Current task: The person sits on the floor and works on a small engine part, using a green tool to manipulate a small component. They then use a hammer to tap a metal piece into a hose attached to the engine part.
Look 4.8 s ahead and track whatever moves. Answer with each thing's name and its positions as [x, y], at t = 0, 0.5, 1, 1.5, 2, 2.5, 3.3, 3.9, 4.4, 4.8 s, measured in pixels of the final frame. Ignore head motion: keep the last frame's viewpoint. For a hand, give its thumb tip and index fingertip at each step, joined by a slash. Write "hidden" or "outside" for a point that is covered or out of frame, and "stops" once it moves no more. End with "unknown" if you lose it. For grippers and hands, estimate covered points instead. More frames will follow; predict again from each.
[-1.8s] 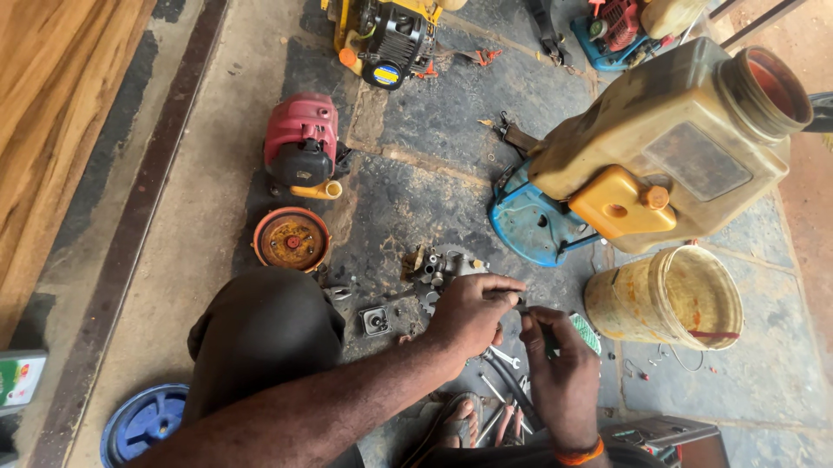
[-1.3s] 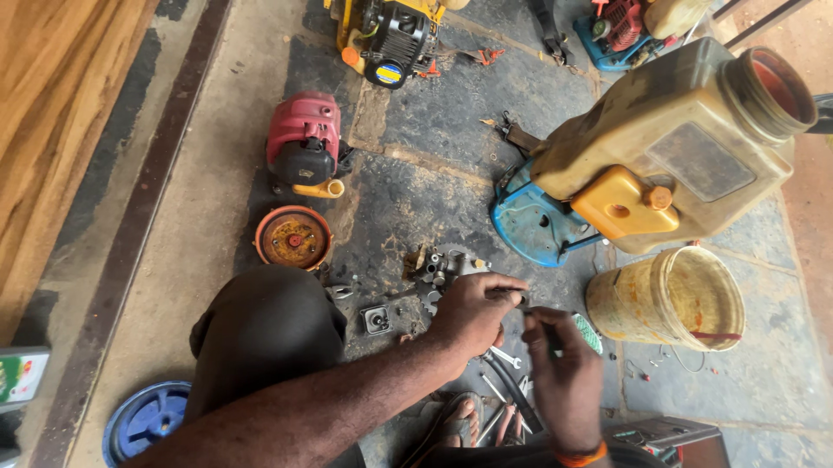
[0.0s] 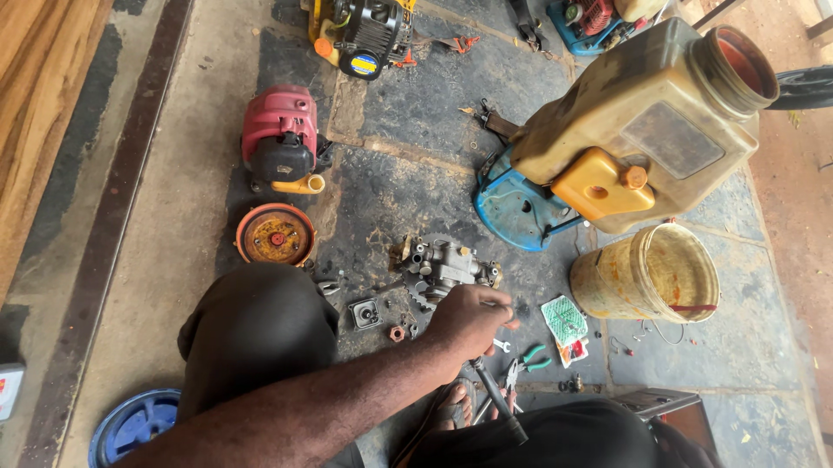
black hose with metal end fittings: [476, 364] [505, 347] [493, 331] [500, 324] [507, 323] [509, 322] [508, 348] [513, 349] [510, 342] [503, 338]
small thin metal blade: [577, 294] [568, 283] [558, 272] [545, 269] [547, 265] [537, 260] [540, 285] [555, 289] [550, 285] [536, 283]
left hand: [506, 316]/[509, 309] [534, 292]/[529, 284] [520, 269]/[526, 265] [533, 268]/[537, 265] [544, 267]/[546, 266] [528, 262]/[534, 258] [536, 281]/[542, 276] [543, 281]/[550, 276] [543, 272]/[547, 270] [541, 264]/[547, 261]
right hand: [651, 428]/[655, 406] [713, 419]/[704, 405] [562, 290]/[555, 277] [554, 285]/[551, 268] [556, 279]/[557, 264] [542, 276]/[543, 266] [544, 304]/[548, 293] [562, 302]/[569, 294] [553, 297]/[558, 288] [541, 295]/[549, 286]

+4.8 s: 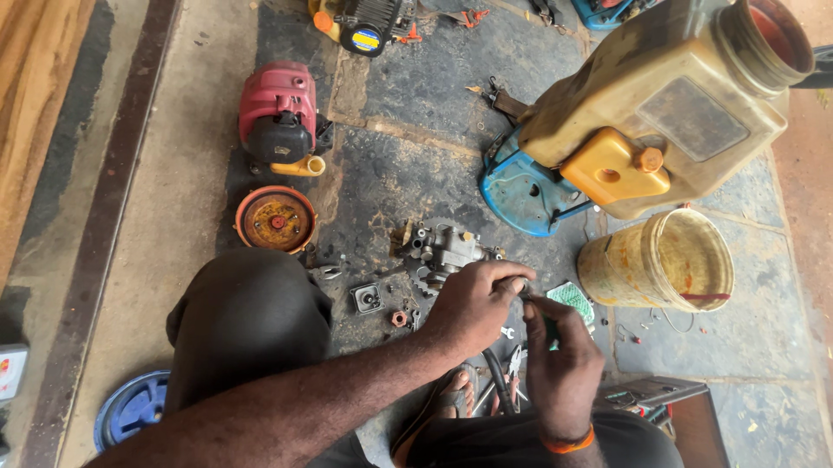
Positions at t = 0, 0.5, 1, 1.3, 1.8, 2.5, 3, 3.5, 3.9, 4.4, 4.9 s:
black hose with metal end fittings: [488, 354] [484, 355] [483, 355] [480, 354] [482, 351] [491, 347] [493, 344] [500, 338] [502, 338] [508, 335] [510, 335]
small thin metal blade: [526, 295] [527, 291] [520, 292] [519, 290] [528, 288] [537, 285] [555, 285] [566, 284] [567, 281] [562, 279] [559, 279]
left hand: [530, 277]/[538, 272] [520, 285]/[529, 278] [517, 284]/[526, 278] [516, 282]/[526, 276] [518, 282]/[525, 276] [525, 276]/[534, 270] [527, 273]/[530, 270] [530, 289]/[535, 282] [528, 275]/[534, 264] [545, 282]/[535, 279] [549, 290]/[545, 283]
right hand: [530, 308]/[539, 299] [529, 307]/[537, 302] [524, 308]/[532, 300] [523, 307]/[532, 299] [531, 304]/[539, 297] [542, 298]/[552, 291] [558, 300]/[565, 289] [577, 293]/[577, 287] [574, 291]/[575, 285] [568, 293]/[571, 284] [564, 294]/[568, 281]

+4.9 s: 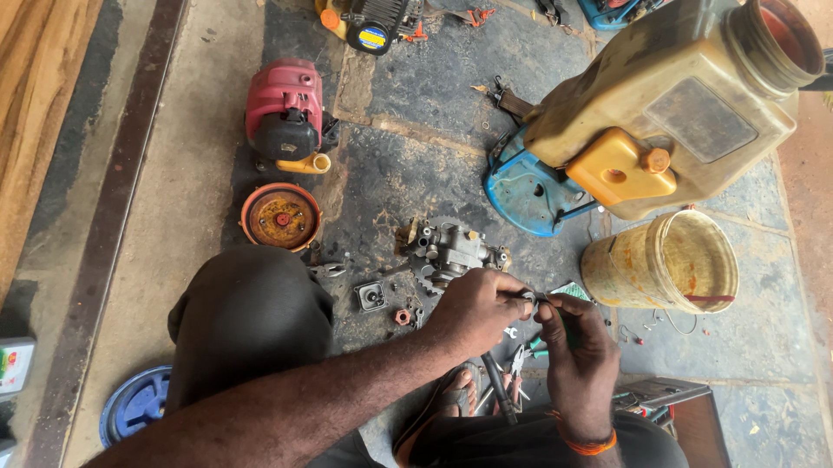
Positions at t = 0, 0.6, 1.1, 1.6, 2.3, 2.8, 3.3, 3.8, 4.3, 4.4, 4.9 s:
small thin metal blade: [539, 299] [532, 302] [546, 294] [542, 295] [540, 301] [571, 301] hidden hidden hidden [633, 332] [547, 307]
left hand: [527, 311]/[525, 302] [525, 309]/[523, 305] [536, 304]/[534, 300] [534, 305]/[531, 300] [537, 310]/[533, 308] [548, 306]/[547, 307] [541, 305]/[544, 300] [539, 297]/[536, 304] [534, 297]/[530, 304] [534, 296]/[528, 306] [530, 299]/[520, 307]
right hand: [543, 315]/[549, 301] [535, 313]/[539, 304] [553, 308]/[555, 303] [546, 308]/[549, 302] [545, 316]/[550, 307] [576, 315]/[574, 305] [689, 404]/[694, 389] [671, 442]/[668, 421] [683, 378]/[684, 362] [646, 358]/[645, 342] [550, 320]/[554, 306]

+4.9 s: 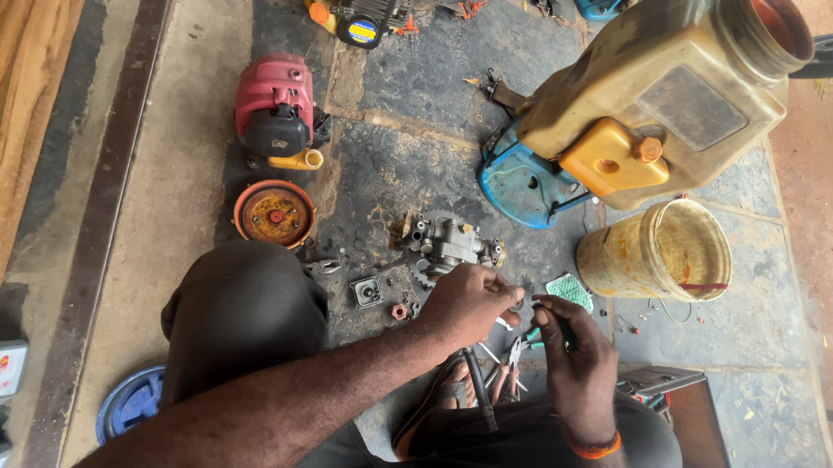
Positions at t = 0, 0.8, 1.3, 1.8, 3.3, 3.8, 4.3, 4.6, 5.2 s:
small thin metal blade: [536, 303] [516, 304] [514, 306] [509, 308] hidden [543, 303] [535, 302] [527, 303] [513, 307]
left hand: [520, 295]/[511, 303] [508, 294]/[501, 302] [508, 295]/[501, 300] [507, 296]/[496, 299] [500, 291]/[493, 297] [509, 305]/[499, 304] [507, 288]/[503, 303] [509, 295]/[506, 306] [502, 294]/[500, 305]
right hand: [540, 316]/[544, 301] [521, 313]/[528, 302] [518, 316]/[526, 305] [515, 319]/[523, 307] [539, 314]/[546, 308] [545, 318]/[549, 305] [537, 318]/[543, 307] [530, 319]/[536, 308] [515, 322]/[521, 311]

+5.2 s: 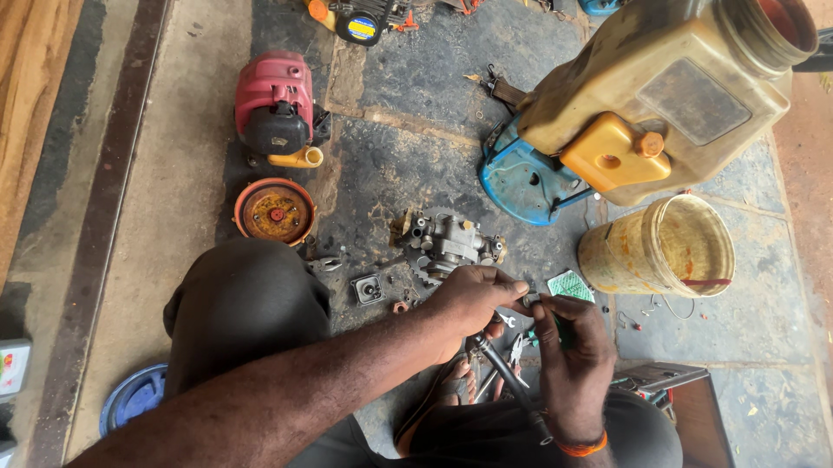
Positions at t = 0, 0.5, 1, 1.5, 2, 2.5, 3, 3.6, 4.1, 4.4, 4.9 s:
small thin metal blade: [535, 299] [536, 305] [535, 302] [531, 303] [523, 309] [522, 309] [523, 307] [519, 309] [524, 304] [573, 303] [554, 300]
right hand: [538, 314]/[544, 303] [539, 315]/[544, 306] [540, 311]/[546, 306] [535, 311]/[540, 305] [528, 315]/[536, 306] [527, 315]/[534, 310] [529, 315]/[535, 305] [524, 315]/[531, 308] [529, 314]/[536, 304] [576, 314]/[584, 304] [557, 313]/[566, 302]

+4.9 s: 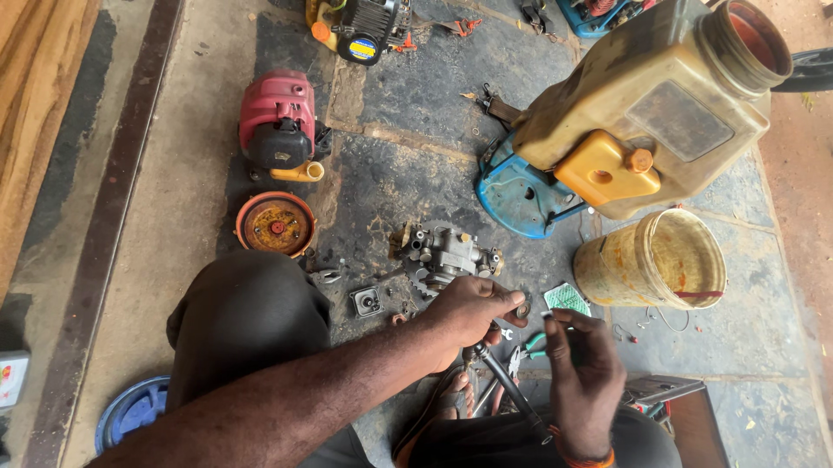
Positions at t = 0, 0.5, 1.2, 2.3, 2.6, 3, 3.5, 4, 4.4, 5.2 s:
small thin metal blade: [547, 313] [546, 310] [545, 310] [530, 313] [531, 309] [554, 304] [555, 303] [547, 302] [540, 305] [541, 306]

